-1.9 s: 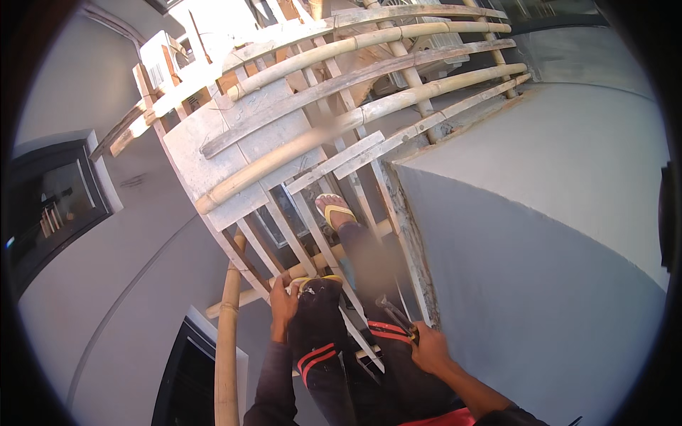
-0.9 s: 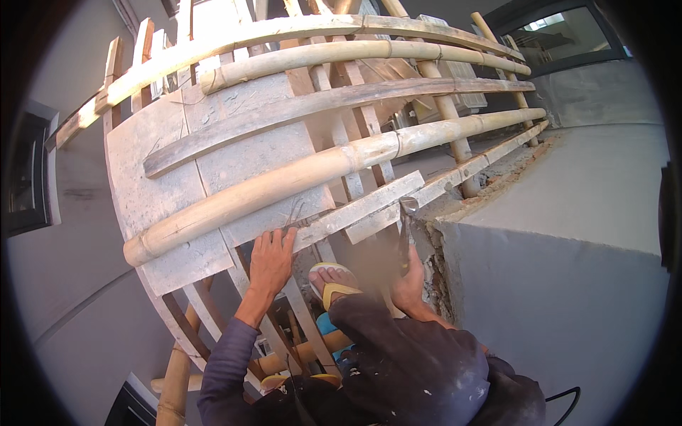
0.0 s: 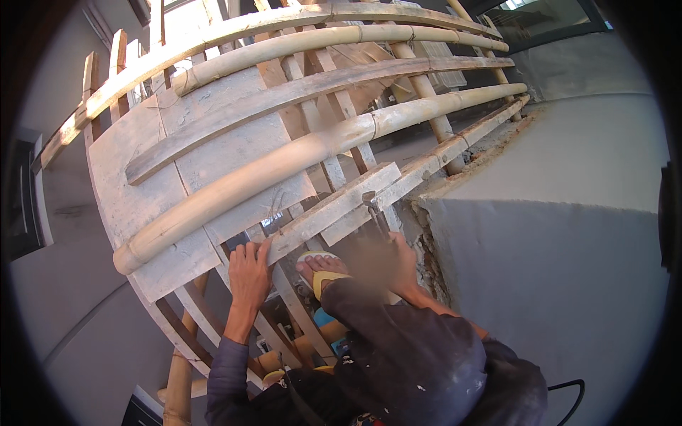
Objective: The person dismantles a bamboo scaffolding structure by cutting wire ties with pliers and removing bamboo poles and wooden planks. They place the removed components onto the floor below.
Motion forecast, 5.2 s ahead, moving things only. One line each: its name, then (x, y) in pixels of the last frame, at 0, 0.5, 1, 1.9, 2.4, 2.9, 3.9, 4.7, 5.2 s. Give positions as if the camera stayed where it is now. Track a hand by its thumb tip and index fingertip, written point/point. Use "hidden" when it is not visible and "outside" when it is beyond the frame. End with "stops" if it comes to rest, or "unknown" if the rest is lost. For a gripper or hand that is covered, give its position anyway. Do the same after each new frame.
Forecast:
black-handled pliers: (378, 218) (385, 220) (383, 220) (212, 155) (214, 156) (223, 156) stops
spliced pair of wooden planks: (396, 186) (398, 168) (386, 172) (370, 207) (373, 205) (399, 181) (397, 186) (371, 191) (363, 185)
left hand: (267, 263)/(266, 238) (248, 245)/(257, 218) (253, 243)/(260, 220) (280, 271)/(284, 250) (278, 265)/(283, 245) (272, 267)/(276, 245) (250, 281)/(245, 251) (218, 295)/(210, 273) (204, 291)/(195, 271)
right hand: (375, 249)/(385, 240) (372, 245)/(380, 241) (373, 247)/(382, 242) (233, 158)/(225, 139) (236, 149)/(231, 130) (409, 130)/(445, 123) (459, 142)/(468, 153) (438, 138)/(432, 140) (427, 132)/(430, 137)

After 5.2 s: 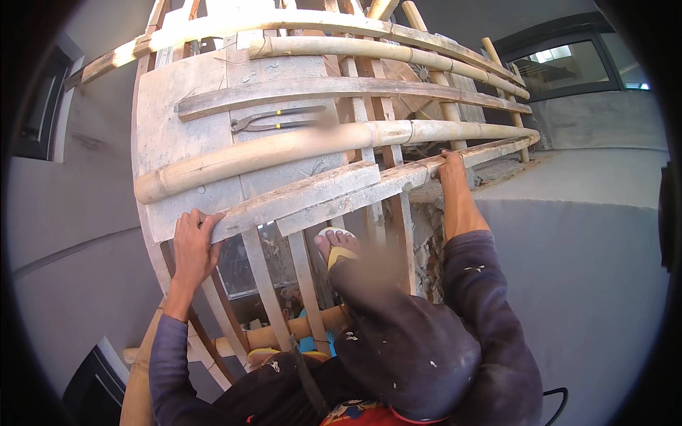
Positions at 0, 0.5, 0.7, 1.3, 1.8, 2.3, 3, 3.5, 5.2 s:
spliced pair of wooden planks: (382, 182) (369, 182) (358, 180) (356, 175) (352, 180) (357, 189) (316, 205) (263, 222) (152, 398)
left hand: (218, 241)/(219, 215) (209, 255)/(210, 232) (196, 258)/(199, 234) (202, 282)/(201, 264) (216, 296)/(209, 283) (249, 304)/(228, 295) (264, 317)/(237, 307) (257, 312)/(236, 303) unknown
right hand: (442, 150)/(443, 155) (437, 142)/(435, 143) (431, 141)/(425, 139) (450, 119)/(442, 114) (443, 116)/(437, 111) (472, 101)/(460, 92) (496, 51)/(459, 13) outside (223, 368)/(113, 340)

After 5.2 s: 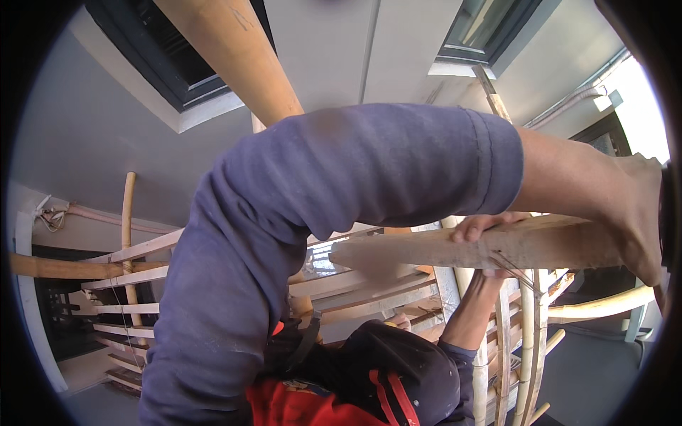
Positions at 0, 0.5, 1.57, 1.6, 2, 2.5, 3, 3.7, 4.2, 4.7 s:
spliced pair of wooden planks: (522, 243) (583, 177) (486, 184) (486, 188) (491, 231) (463, 276) (450, 252) (434, 197) (375, 230) (370, 239)
left hand: (641, 252)/(647, 185) (580, 209)/(582, 147) (461, 222)/(472, 171) (458, 225)/(470, 174) (411, 257)/(429, 223) (379, 281)/(393, 256) (356, 273)/(366, 244) (447, 218)/(458, 153) (374, 243)/(396, 218) (360, 244)/(383, 227)
right hand: (505, 276)/(502, 209) (418, 242)/(418, 213) (383, 308)/(377, 304) (383, 304)/(377, 300) (412, 321)/(411, 312) (616, 337)/(617, 249) (573, 237)/(563, 204) (394, 200)/(429, 194) (346, 256)/(383, 235) (418, 311)/(424, 308)

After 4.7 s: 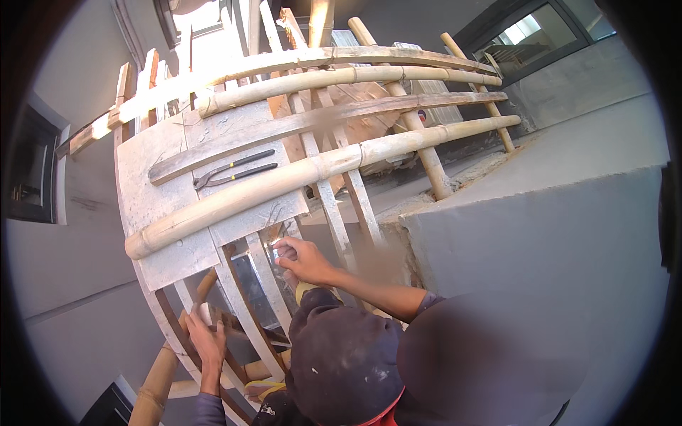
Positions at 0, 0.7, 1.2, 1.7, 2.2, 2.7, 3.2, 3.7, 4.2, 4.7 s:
black-handled pliers: (233, 170) (233, 170) (233, 170) (233, 170) (222, 177) (236, 169) (379, 123) (378, 128) (376, 132) (400, 143)
left hand: (217, 324)/(195, 305) (194, 293)/(175, 278) (186, 245)/(174, 209) (186, 245)/(172, 211) (165, 317)/(148, 278) (180, 267)/(161, 232) (200, 240)/(189, 211) (198, 243)/(187, 212) stops
right hand: (277, 261)/(277, 247) (339, 179)/(348, 175) (375, 148)/(374, 158) (305, 143)/(306, 129) (241, 171)/(232, 165) (264, 165)/(259, 156) (418, 109)/(412, 105) (407, 112)/(387, 102) (401, 109)/(391, 105) (437, 136)/(415, 128)

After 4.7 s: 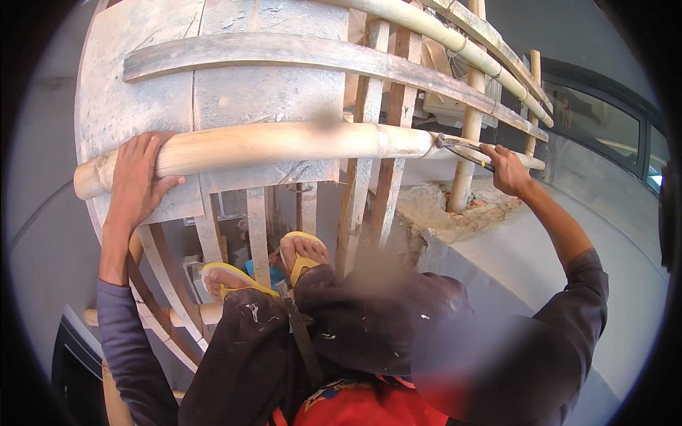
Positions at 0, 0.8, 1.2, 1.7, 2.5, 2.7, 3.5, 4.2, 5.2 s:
black-handled pliers: (466, 151) (471, 166) (452, 182) (457, 152) (425, 159) (395, 204) (344, 195) (289, 186) (193, 188)
left hand: (175, 180)/(169, 133) (179, 180)/(171, 131) (176, 166)/(169, 115) (176, 178)/(169, 133) (179, 168)/(171, 124) (177, 166)/(171, 123) (163, 169)/(158, 127) (212, 215)/(179, 172) (241, 272)/(232, 258)
right hand: (499, 168)/(484, 144) (487, 194)/(480, 183) (460, 182)/(456, 173) (491, 167)/(471, 145) (450, 187)/(447, 179) (405, 238)/(403, 232) (369, 262)/(368, 243) (335, 228)/(309, 193) (216, 195)/(198, 175)

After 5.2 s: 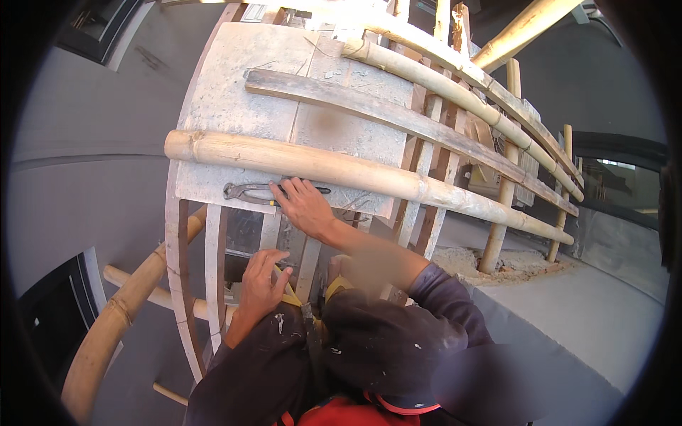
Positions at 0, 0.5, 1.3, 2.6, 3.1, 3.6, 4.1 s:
thick cement-stained bamboo pole: (416, 186) (416, 186) (412, 197) (302, 165) (303, 115) (300, 114) (428, 103)
left hand: (288, 271)/(286, 255) (263, 190)/(266, 145) (228, 185)/(240, 143) (229, 161)/(239, 161) (204, 152)/(228, 128) (237, 149)/(288, 85) (322, 215)/(355, 217)
right hand: (285, 206)/(276, 184) (330, 215)/(334, 193) (490, 209)/(476, 197) (484, 200)/(468, 191) (572, 161)/(555, 145) unknown

